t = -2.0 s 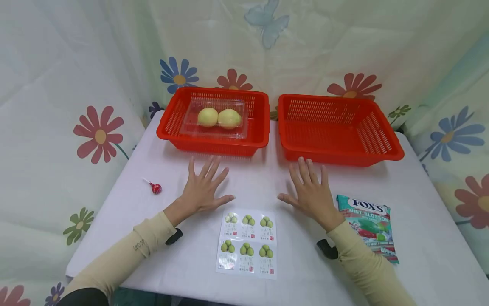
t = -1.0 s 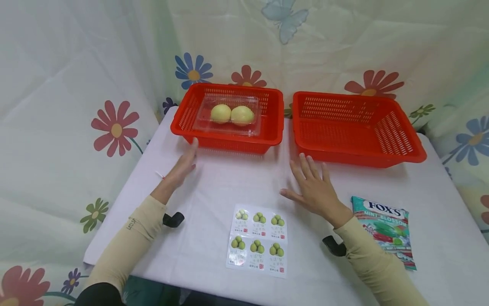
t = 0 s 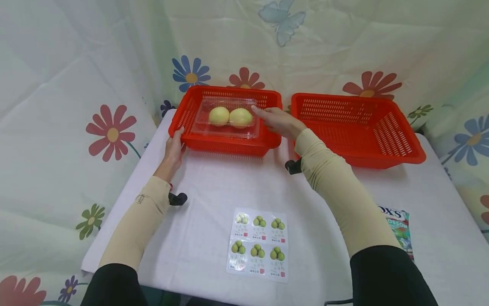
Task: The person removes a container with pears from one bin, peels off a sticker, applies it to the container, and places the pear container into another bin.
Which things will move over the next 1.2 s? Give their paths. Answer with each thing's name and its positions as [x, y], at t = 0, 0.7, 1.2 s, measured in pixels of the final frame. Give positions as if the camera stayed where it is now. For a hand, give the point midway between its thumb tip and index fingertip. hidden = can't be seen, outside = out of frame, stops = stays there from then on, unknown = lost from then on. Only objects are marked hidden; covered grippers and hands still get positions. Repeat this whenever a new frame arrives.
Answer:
right hand: [266, 111] [264, 119] [260, 120]

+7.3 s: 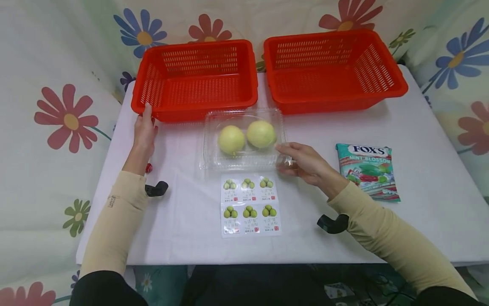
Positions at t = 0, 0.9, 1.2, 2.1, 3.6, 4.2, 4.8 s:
sheet of pear stickers: [250, 205] [250, 205] [250, 205] [249, 204] [247, 193] stops
pear label sticker: [251, 219] [251, 219] [251, 219] [251, 219] [252, 193] stops
left hand: [160, 103] [211, 157] [242, 194] [252, 204] [252, 190] stops
right hand: [288, 147] [290, 175] [280, 192] [260, 207] [261, 187] stops

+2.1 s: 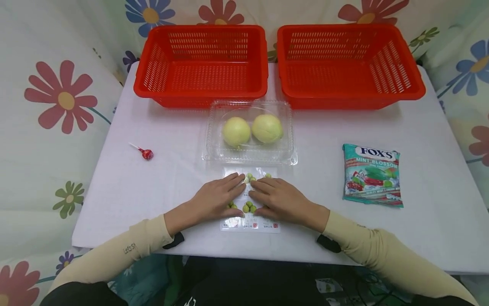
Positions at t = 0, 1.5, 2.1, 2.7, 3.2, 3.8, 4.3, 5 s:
sheet of pear stickers: [251, 199] [251, 188] [252, 193] [252, 191] [252, 189] [247, 182] [247, 180] [247, 190]
pear label sticker: [250, 215] [255, 189] [254, 192] [255, 190] [255, 189] [255, 185] [255, 187] [254, 191]
left hand: [255, 200] [257, 186] [258, 186] [258, 186] [258, 184] [256, 175] [254, 172] [255, 182]
right hand: [263, 204] [266, 184] [263, 184] [266, 182] [267, 180] [269, 181] [271, 184] [269, 188]

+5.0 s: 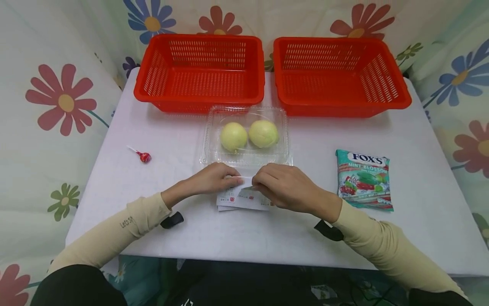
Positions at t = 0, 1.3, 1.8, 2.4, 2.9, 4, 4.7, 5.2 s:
sheet of pear stickers: [244, 193] [252, 201] stops
pear label sticker: [251, 194] [256, 147] [252, 133] stops
left hand: [252, 185] [205, 140] [226, 134] [226, 135] [227, 136] [227, 139] [227, 128] [259, 133]
right hand: [266, 189] [273, 142] [265, 125] [259, 126] [258, 128] [260, 129] [263, 139] [265, 140]

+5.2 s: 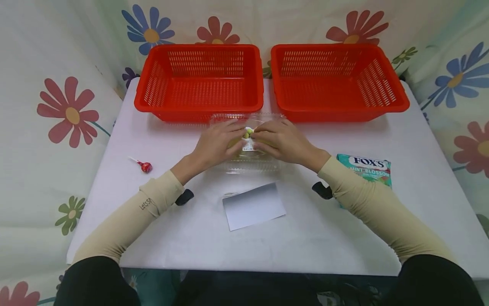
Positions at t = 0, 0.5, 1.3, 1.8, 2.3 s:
left hand: [258, 139] [256, 141] [250, 150] [242, 148] [227, 138]
right hand: [264, 146] [266, 147] [271, 153] [278, 156] [305, 142]

